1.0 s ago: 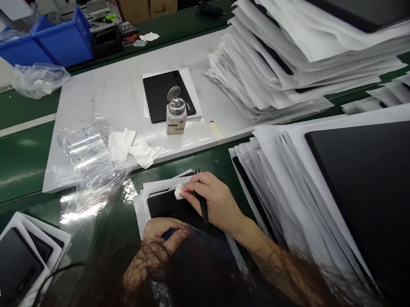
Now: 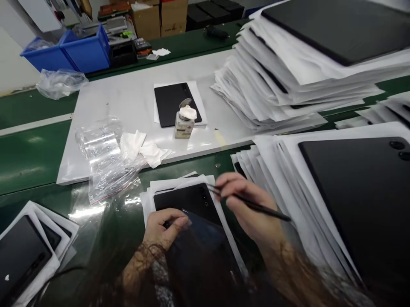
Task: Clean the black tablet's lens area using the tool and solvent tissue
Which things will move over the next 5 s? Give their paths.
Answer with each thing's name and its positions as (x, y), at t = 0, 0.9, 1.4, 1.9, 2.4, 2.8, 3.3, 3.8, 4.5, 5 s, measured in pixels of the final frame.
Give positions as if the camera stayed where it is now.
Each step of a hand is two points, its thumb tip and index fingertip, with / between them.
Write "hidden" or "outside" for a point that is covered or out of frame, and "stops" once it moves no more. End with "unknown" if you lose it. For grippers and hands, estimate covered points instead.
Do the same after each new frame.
black tweezers: (253, 206) (266, 238) (262, 218) (235, 196) (234, 196) (251, 201) (265, 233) (266, 235) (244, 251) (272, 235)
right hand: (222, 192)/(216, 197) (220, 226)/(229, 236) (226, 207)/(240, 214) (211, 185)/(223, 195) (210, 186)/(222, 195) (225, 192)/(233, 200) (226, 227)/(236, 238) (227, 229)/(238, 241) (209, 231)/(217, 238) (252, 226)/(228, 215)

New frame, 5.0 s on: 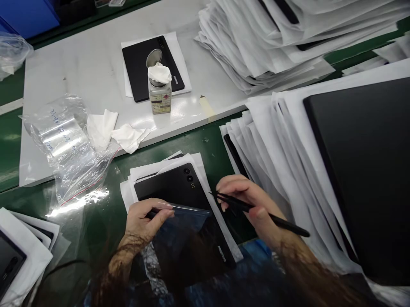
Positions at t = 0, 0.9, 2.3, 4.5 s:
black tweezers: (259, 212) (259, 211) (256, 196) hidden
right hand: (239, 206)/(214, 194) (213, 208)/(226, 217) (219, 192)/(233, 200) unknown

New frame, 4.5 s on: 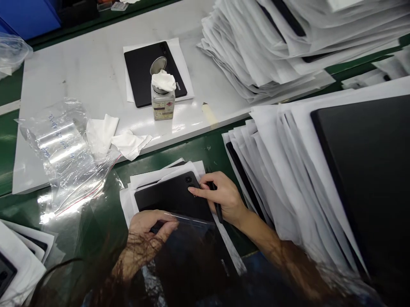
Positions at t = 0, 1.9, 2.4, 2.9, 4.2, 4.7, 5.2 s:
small white cleaning tissue: (164, 81) (164, 81) (164, 81) (163, 82) (191, 178) (197, 154) (160, 86)
black tweezers: hidden hidden outside (175, 78) (213, 196) (219, 171) (176, 89)
clear plastic film sheet: (187, 239) hidden hidden (178, 233) hidden (189, 238) (187, 241)
black tablet with white sheet: (184, 230) hidden (386, 161) stops

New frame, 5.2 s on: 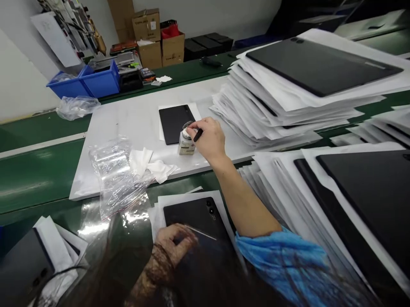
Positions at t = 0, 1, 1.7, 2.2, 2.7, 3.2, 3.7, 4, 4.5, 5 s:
black tweezers: (198, 135) hidden (245, 241) (247, 245) (246, 212) (242, 213) (242, 212) (261, 223) (254, 248) (255, 251)

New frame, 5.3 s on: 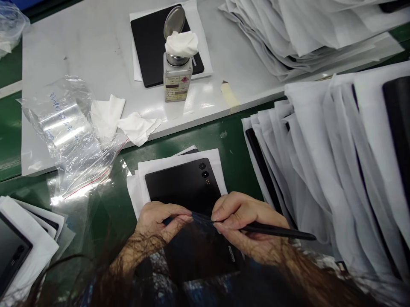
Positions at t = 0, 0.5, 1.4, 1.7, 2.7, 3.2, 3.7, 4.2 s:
black tweezers: (263, 229) (259, 223) (261, 226) (271, 245) (251, 181) (262, 191) (226, 198) (219, 182)
right hand: (211, 217)/(225, 233) (210, 212)/(224, 228) (209, 215)/(222, 228) (213, 225)/(226, 241) (217, 170)/(228, 180) (232, 170)/(227, 172) (223, 172)/(198, 173) (217, 162)/(194, 158)

